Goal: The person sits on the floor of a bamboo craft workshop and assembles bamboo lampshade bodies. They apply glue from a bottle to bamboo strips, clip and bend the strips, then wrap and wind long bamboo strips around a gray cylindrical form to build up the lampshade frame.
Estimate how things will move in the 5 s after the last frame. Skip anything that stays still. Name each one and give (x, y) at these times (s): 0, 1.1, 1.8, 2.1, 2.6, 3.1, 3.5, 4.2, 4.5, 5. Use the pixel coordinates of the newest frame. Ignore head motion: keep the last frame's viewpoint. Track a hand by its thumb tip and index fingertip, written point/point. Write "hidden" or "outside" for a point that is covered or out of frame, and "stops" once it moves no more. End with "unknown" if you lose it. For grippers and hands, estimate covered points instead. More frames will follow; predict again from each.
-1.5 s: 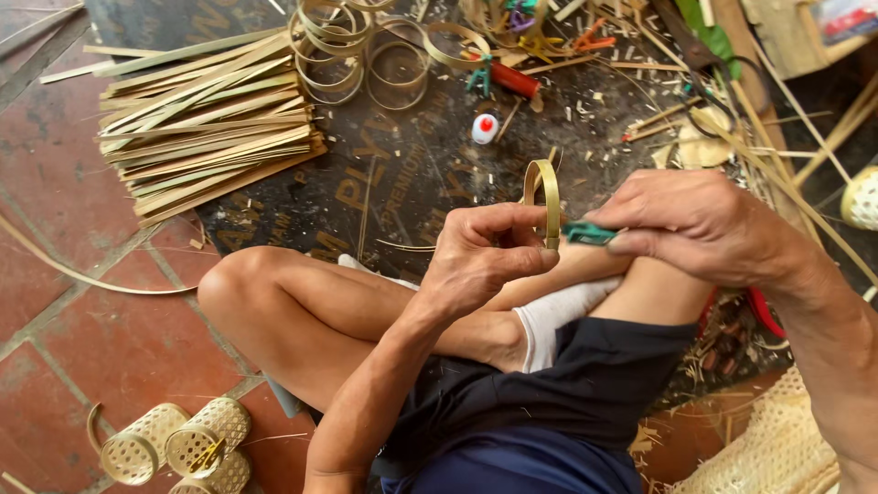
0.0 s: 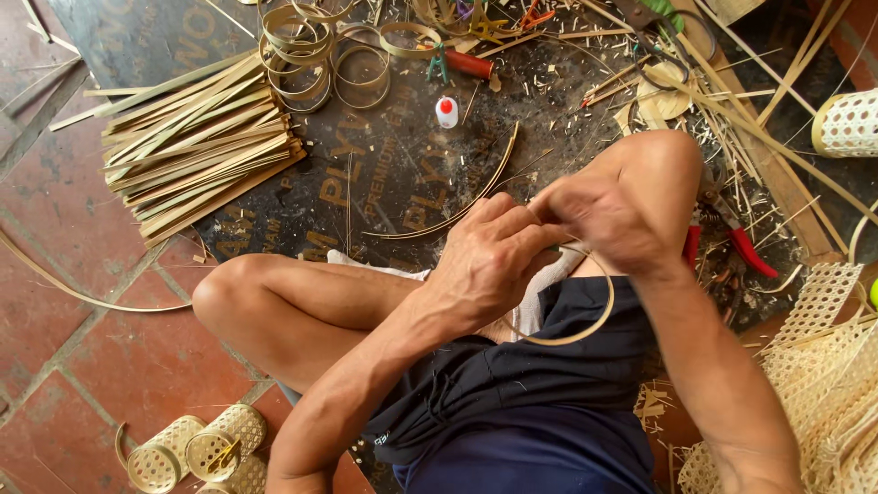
bamboo ring: (556, 292) (558, 282) (541, 277) (543, 261) outside (524, 23) stops
teal clothespin: hidden (549, 207) (531, 202) (526, 222) (546, 32) (545, 40) stops
thin bamboo strip: (476, 198) (476, 198) (476, 198) (476, 198) (476, 198) (466, 183) (479, 171) (570, 271) (613, 317) (606, 334)
left hand: (558, 257)/(568, 232) (564, 250)/(573, 218) (546, 232)/(551, 214) (516, 222)/(509, 211) (462, 197)/(449, 171) (453, 188)/(452, 181) (456, 197)/(456, 191) (485, 218)/(498, 206) (597, 302)/(608, 288) (596, 327)/(604, 321)
right hand: (556, 194)/(534, 215) (582, 242)/(596, 244) (596, 256)/(572, 290) (537, 243)/(547, 206) (546, 23)/(561, 34) (564, 101)/(559, 109) (502, 137)/(493, 139) (669, 226)/(656, 220) (658, 317)/(652, 301) (647, 340)/(647, 329)

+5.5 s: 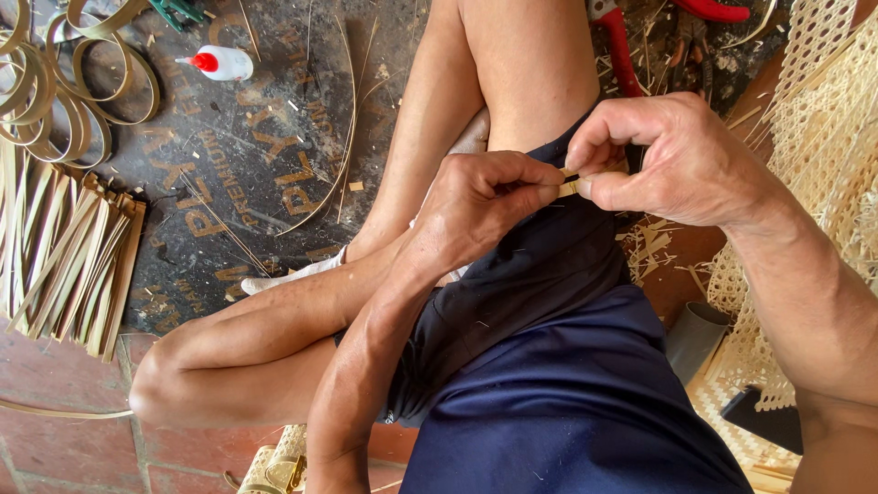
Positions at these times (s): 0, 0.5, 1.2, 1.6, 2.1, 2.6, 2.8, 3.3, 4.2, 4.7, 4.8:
thin bamboo strip: (571, 184) (576, 171) (490, 147) (455, 160) (429, 152) (349, 164) (248, 154) (242, 114) (258, 109) (265, 107) (269, 105)
white glue bottle with red cap: (222, 63) (222, 63) (222, 63) (222, 63) (222, 63) (222, 63) (193, 15) (144, 124) (120, 150) (128, 141) (133, 139)
left hand: (548, 195)/(556, 181) (551, 196)/(525, 176) (506, 272)/(491, 255) (456, 230)/(438, 200) (416, 208)/(398, 180) (329, 207)/(316, 183) (222, 201)/(201, 178) (209, 188)/(174, 153) (220, 197)/(189, 154) (223, 188)/(199, 149) (229, 183)/(204, 145)
right hand: (583, 187)/(579, 167) (592, 192)/(583, 197) (536, 223)/(524, 227) (453, 196)/(450, 204) (410, 195)/(425, 199) (222, 62)/outside (180, 49)/(157, 1) (184, 167)/(57, 130) (151, 176)/(38, 163) (137, 151)/(48, 150) (148, 156)/(58, 144)

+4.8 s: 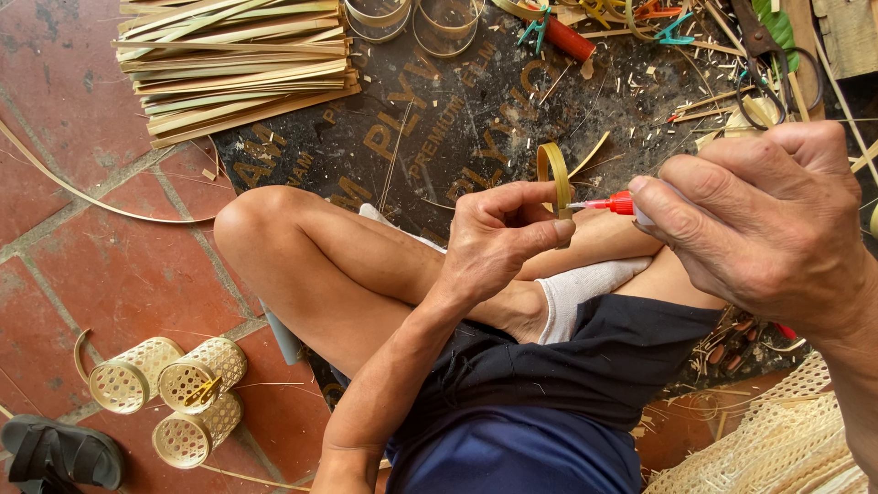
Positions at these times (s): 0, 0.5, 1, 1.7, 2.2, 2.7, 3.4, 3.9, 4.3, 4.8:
thin bamboo strip: (554, 180) (482, 155) (458, 167) (534, 137) (713, 216) (698, 248) (659, 341) (692, 290) (677, 271) (647, 159)
white glue bottle with red cap: (645, 204) (585, 110) (518, 90) stops
yellow clothespin: hidden hidden hidden outside (754, 270) (720, 297) (674, 284) (679, 193) (662, 174) (650, 184)
left hand: (567, 226)/(568, 193) (492, 190)/(491, 163) (452, 188)/(453, 167) (521, 173)/(521, 153) (692, 279)/(706, 233) (678, 306)/(692, 262) (685, 315)/(716, 282) (672, 242)/(693, 203) (664, 222)/(679, 188) (624, 153)/(626, 169)
right hand: (648, 220)/(640, 185) (570, 131)/(584, 92) (554, 87)/(572, 42) outside (788, 300)/(761, 262) (751, 328)/(742, 275) (686, 233)/(651, 252) (721, 227)/(749, 224) (700, 218)/(718, 214) (645, 195)/(668, 178)

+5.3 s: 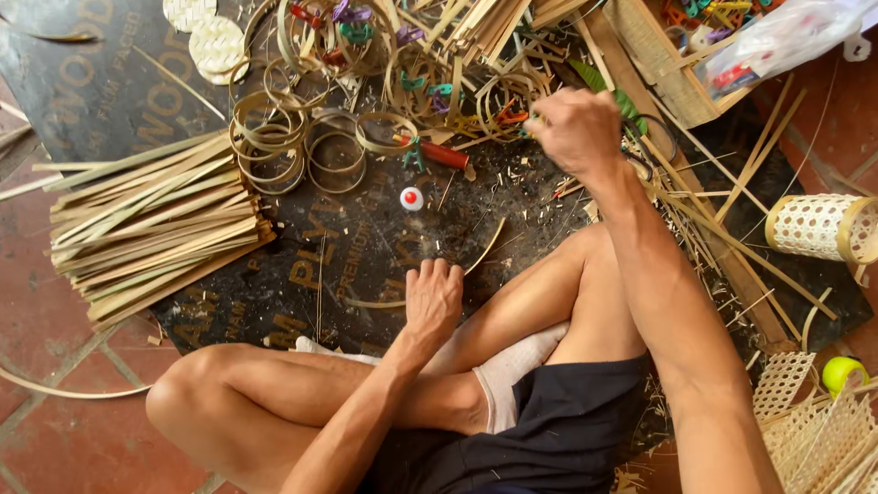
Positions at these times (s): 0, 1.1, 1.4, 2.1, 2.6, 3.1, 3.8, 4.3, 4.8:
thin bamboo strip: (532, 110) (517, 119) stops
thin bamboo strip: (469, 269) (602, 400) (597, 424) (578, 442) (583, 445) (595, 454) (609, 436) (627, 413) (526, 372)
left hand: (454, 284)/(454, 278) (499, 365)/(515, 359) (584, 428)/(588, 423) (572, 444)/(578, 440) (578, 456)/(580, 451) (593, 468)/(595, 458) (609, 470)/(593, 458) outside/(642, 485) (553, 458)/(555, 444)
right hand: (533, 116)/(538, 115) (725, 367)/(704, 356) (634, 447)/(628, 439) (614, 472)/(604, 457) (620, 477)/(617, 471) (615, 480)/(618, 475) (621, 473)/(610, 464) outside/(653, 479) (569, 412)/(556, 423)

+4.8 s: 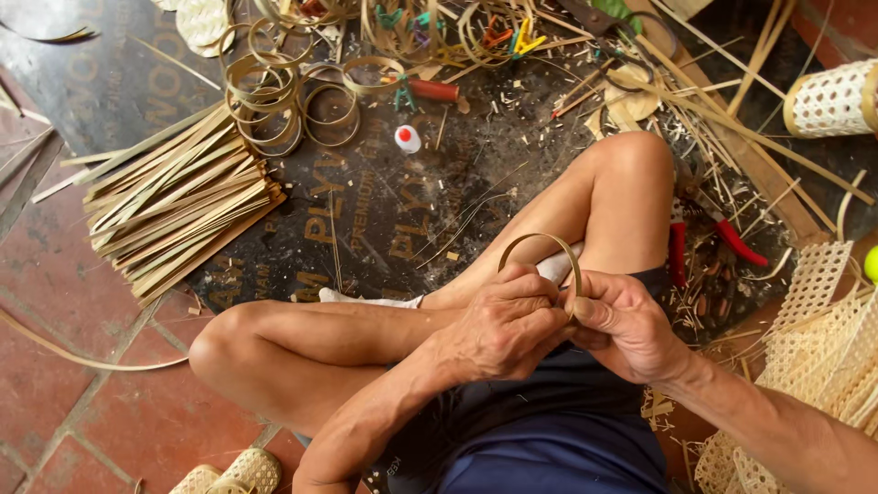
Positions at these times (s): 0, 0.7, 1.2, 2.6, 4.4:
thin bamboo strip: (539, 274) (462, 258) (405, 208) (415, 204) (436, 148)
white glue bottle with red cap: (407, 139) (407, 139) (404, 127) (450, 203) (438, 161)
left hand: (568, 336)/(566, 319) (475, 290)/(467, 268) (413, 230)/(404, 205) (442, 239)/(429, 205) (447, 177)/(440, 155)
right hand: (583, 299)/(572, 313) (473, 279)/(483, 288) (412, 143)/(417, 99) (470, 205)/(428, 183) unknown

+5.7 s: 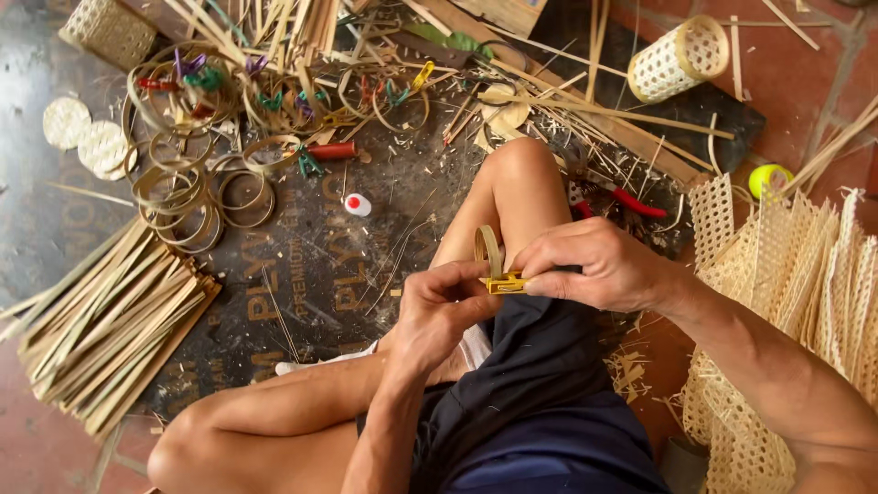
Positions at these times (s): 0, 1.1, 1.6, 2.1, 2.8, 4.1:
thin bamboo strip: (488, 255) (493, 249) (497, 250) (495, 259) (514, 321) (441, 266)
yellow clothespin: (506, 284) (524, 280) (527, 282) (528, 261) (526, 276) (394, 222)
left hand: (494, 301)/(491, 269) (509, 302)/(504, 268) (514, 302)/(510, 269) (505, 293)/(480, 237) (486, 326)/(491, 276) (414, 241)/(399, 225)
right hand: (541, 284)/(531, 266) (543, 279)/(538, 263) (543, 274)/(540, 261) (550, 262)/(533, 247) (546, 251)/(519, 265) (481, 230)/(468, 229)

